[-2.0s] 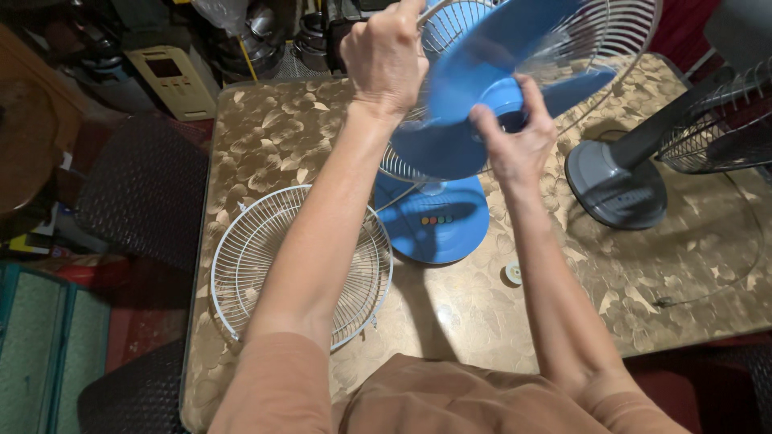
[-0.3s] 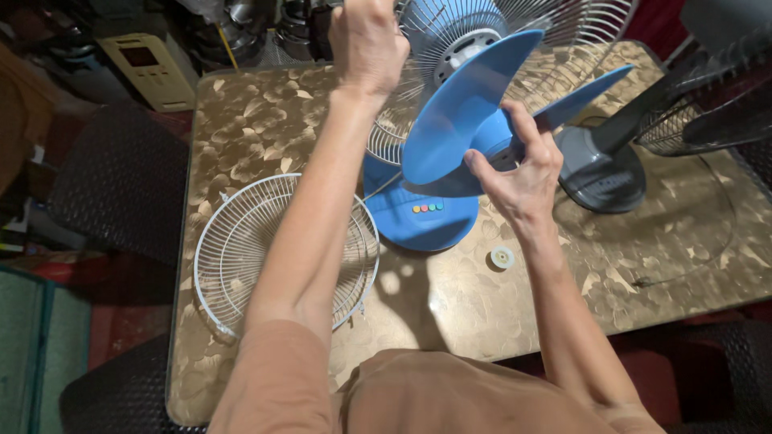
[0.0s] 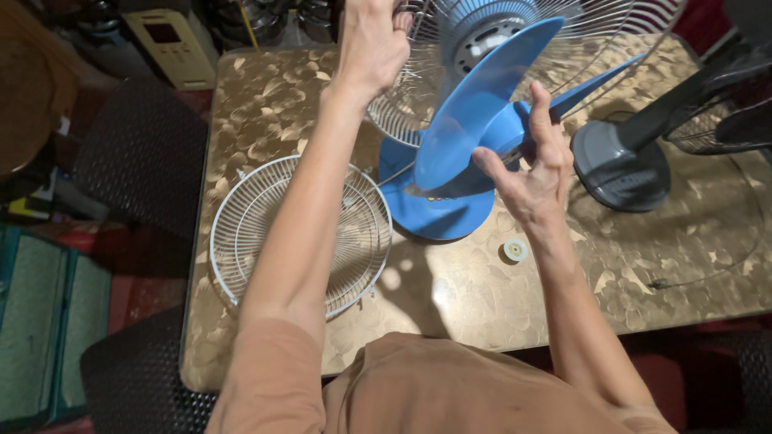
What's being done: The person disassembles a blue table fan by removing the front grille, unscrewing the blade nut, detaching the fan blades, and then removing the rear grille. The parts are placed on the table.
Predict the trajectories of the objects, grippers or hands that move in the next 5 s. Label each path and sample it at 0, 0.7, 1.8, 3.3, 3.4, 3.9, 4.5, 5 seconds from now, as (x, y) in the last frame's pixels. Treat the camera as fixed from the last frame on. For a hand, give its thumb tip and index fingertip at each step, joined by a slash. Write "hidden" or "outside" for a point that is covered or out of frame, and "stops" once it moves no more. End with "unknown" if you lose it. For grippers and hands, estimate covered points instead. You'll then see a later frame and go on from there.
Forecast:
blue three-blade fan propeller: (501, 133) (327, 225) (422, 285) (289, 291) stops
white front grille with blue center cap: (302, 239) (302, 239) (299, 240) (284, 168) stops
left hand: (405, 15)/outside (262, 231)/(285, 192) (327, 283)/(340, 292) (312, 237)/(303, 219) (327, 214)/(326, 207) (387, 64)/(384, 42) (385, 26)/outside (397, 17)/outside
right hand: (476, 155)/(538, 83) (331, 252)/(321, 173) (441, 271)/(450, 273) (349, 237)/(349, 239) (365, 224)/(364, 225) (495, 112)/(492, 105) (478, 40)/(495, 69) (474, 56)/(498, 69)

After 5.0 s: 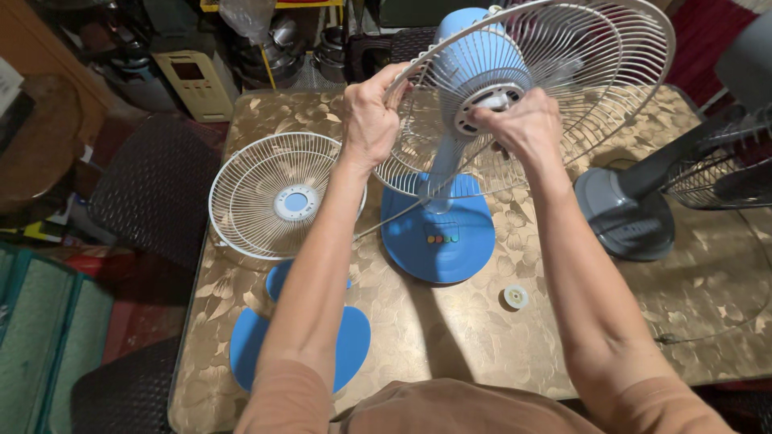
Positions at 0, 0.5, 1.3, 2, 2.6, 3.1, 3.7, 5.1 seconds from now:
left hand: (406, 80)/(415, 62) (404, 81)/(414, 61) (410, 75)/(417, 58) (410, 74)/(415, 55) (410, 73)/(416, 57) (411, 71)/(417, 56) (409, 73)/(416, 56) (394, 94)/(402, 77)
right hand: (477, 111)/(499, 124) (493, 99)/(498, 108) (488, 111)/(497, 109) (516, 101)/(510, 103) (495, 99)/(511, 106) (514, 99)/(513, 103) (500, 97)/(508, 110) (483, 125)/(489, 103)

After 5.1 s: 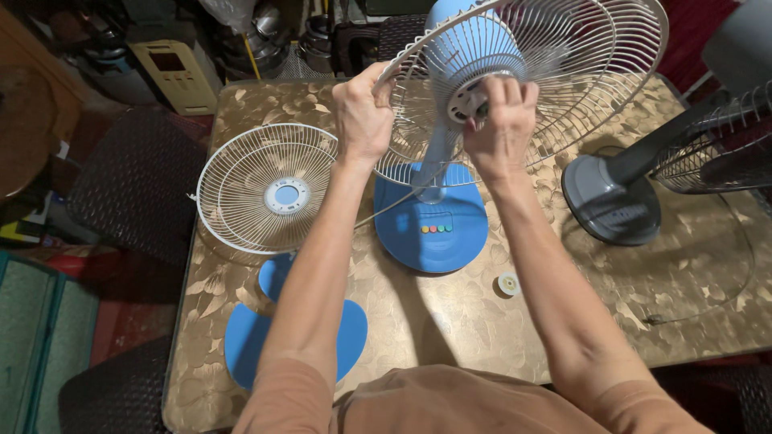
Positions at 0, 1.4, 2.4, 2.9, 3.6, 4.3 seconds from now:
white plastic locking ring nut: (479, 99) (478, 95) (480, 101) (516, 157) (465, 288) (483, 290)
left hand: (388, 80)/(396, 63) (386, 79)/(395, 61) (383, 81)/(393, 61) (388, 89)/(380, 65) (372, 106)/(375, 85) (379, 109)/(377, 88)
right hand: (478, 112)/(484, 89) (489, 81)/(493, 90) (484, 90)/(494, 91) (512, 150)/(525, 138) (456, 292)/(467, 292) (490, 311)/(491, 295)

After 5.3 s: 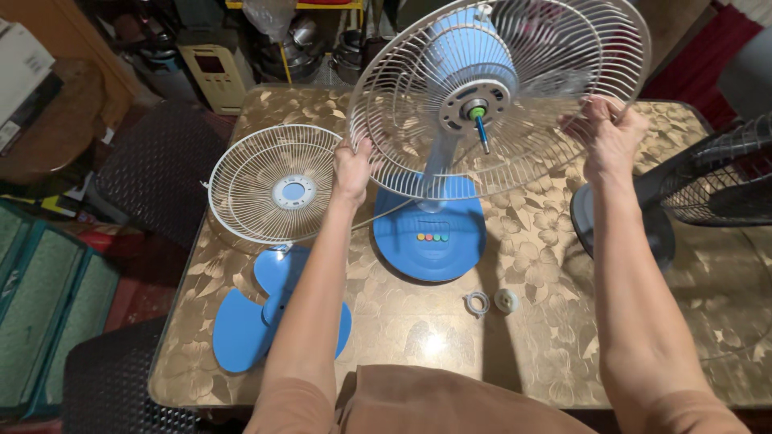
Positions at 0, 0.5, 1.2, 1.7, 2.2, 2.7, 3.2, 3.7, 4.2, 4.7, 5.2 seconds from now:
white rear wire grille: (475, 106) (491, 125) (486, 180) (483, 279) (468, 344) (448, 349) (438, 329) (434, 310) (449, 315) (454, 323) (452, 321)
left hand: (368, 140)/(371, 129) (374, 162)/(376, 147) (366, 224)/(371, 200) (378, 316)/(375, 304) (379, 357)/(382, 337) (365, 354)/(367, 344) (360, 326)/(360, 322) (363, 310)/(355, 299) (372, 315)/(358, 294) (408, 377)/(416, 355) (436, 403)/(428, 389)
right hand: (596, 92)/(585, 100) (633, 108)/(620, 119) (631, 160)/(618, 167) (615, 280)/(605, 279) (560, 334)/(558, 337) (532, 342)/(529, 333) (524, 326)/(521, 320) (525, 311)/(521, 299) (533, 321)/(532, 304) (519, 351)/(512, 337) (481, 397)/(484, 383)

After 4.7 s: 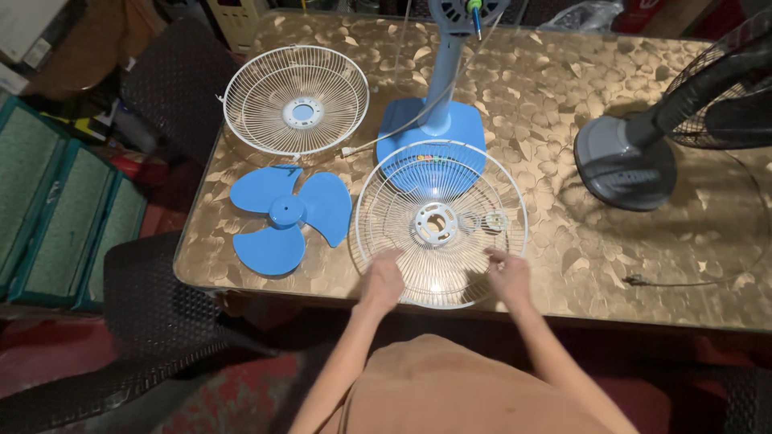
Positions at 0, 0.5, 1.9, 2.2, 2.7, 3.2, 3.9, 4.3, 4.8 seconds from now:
white rear wire grille: (435, 224) (435, 224) (422, 180) (426, 144) (476, 40) (469, 62) (456, 129) (459, 124) (472, 19)
left hand: (390, 267)/(399, 250) (415, 295)/(409, 285) (346, 227)/(340, 204) (333, 189)/(330, 167) (362, 96)/(363, 59) (362, 94)/(362, 70) (342, 150)/(344, 144) (337, 131)/(346, 104) (344, 6)/outside
right hand: (496, 257)/(491, 246) (457, 294)/(461, 283) (512, 219)/(514, 210) (530, 188)/(534, 173) (597, 80)/(594, 71) (593, 73)/(589, 66) (567, 113)/(562, 113) (581, 116)/(576, 122) (614, 6)/(606, 21)

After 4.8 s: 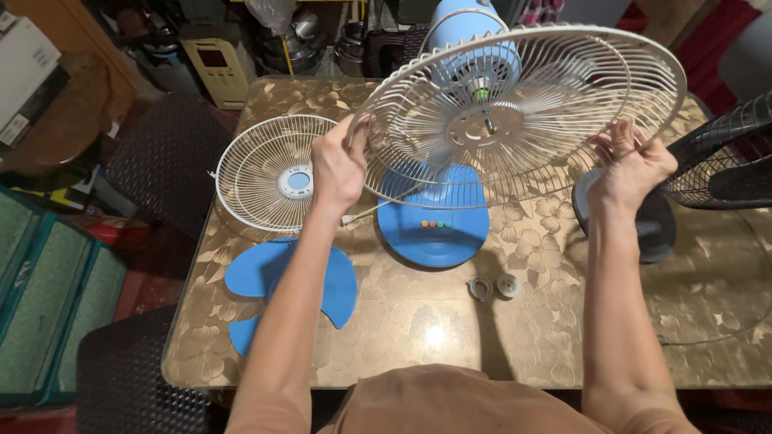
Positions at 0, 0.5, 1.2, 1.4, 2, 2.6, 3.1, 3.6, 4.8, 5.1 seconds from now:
white rear wire grille: (486, 124) (483, 97) (479, 89) stops
white plastic locking ring nut: (480, 288) (480, 288) (480, 288) (480, 288) (480, 288) (480, 288) (480, 288) (475, 282) (453, 203) (453, 201)
left hand: (364, 126)/(369, 116) (371, 94)/(373, 82) (371, 83)/(373, 72) (370, 82)/(372, 71) (372, 85)/(372, 78) (363, 133)/(330, 105) (441, 273)/(442, 264) (446, 289)/(444, 279) (433, 204)/(441, 196) (439, 204)/(448, 199)
right hand: (626, 115)/(618, 125) (614, 87)/(609, 94) (604, 76)/(600, 85) (602, 73)/(595, 84) (596, 72)/(592, 79) (572, 160)/(586, 151) (478, 272)/(477, 256) (474, 294)/(467, 285) (443, 223)/(462, 176) (442, 217)/(455, 183)

